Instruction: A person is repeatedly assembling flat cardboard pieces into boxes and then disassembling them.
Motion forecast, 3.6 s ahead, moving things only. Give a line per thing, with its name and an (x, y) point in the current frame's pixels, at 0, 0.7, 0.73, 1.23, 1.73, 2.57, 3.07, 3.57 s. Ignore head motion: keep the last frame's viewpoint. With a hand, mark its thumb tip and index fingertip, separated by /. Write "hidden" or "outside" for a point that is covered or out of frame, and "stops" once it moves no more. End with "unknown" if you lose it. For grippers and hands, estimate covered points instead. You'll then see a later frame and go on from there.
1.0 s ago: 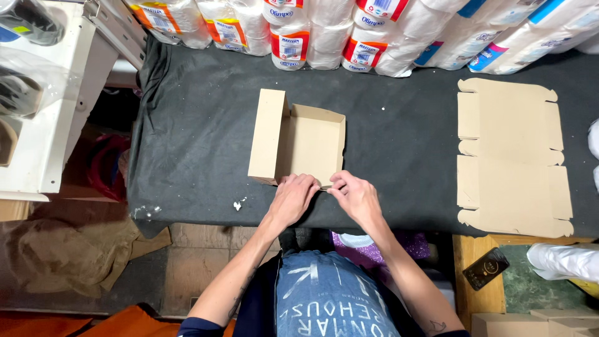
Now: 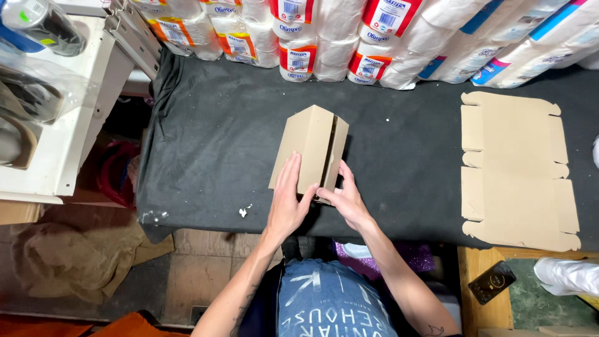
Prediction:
folded brown cardboard box: (312, 152) (311, 152) (311, 152) (330, 151) (446, 252) outside outside outside
left hand: (317, 187)/(299, 155) (315, 194)/(316, 169) (316, 194)/(317, 169) (339, 200)/(312, 165) (397, 258)/(405, 215) unknown
right hand: (315, 190)/(337, 159) (314, 186)/(342, 157) (315, 186)/(342, 157) (327, 215)/(333, 196) (439, 292)/(438, 279) outside outside (499, 328)/(480, 335)

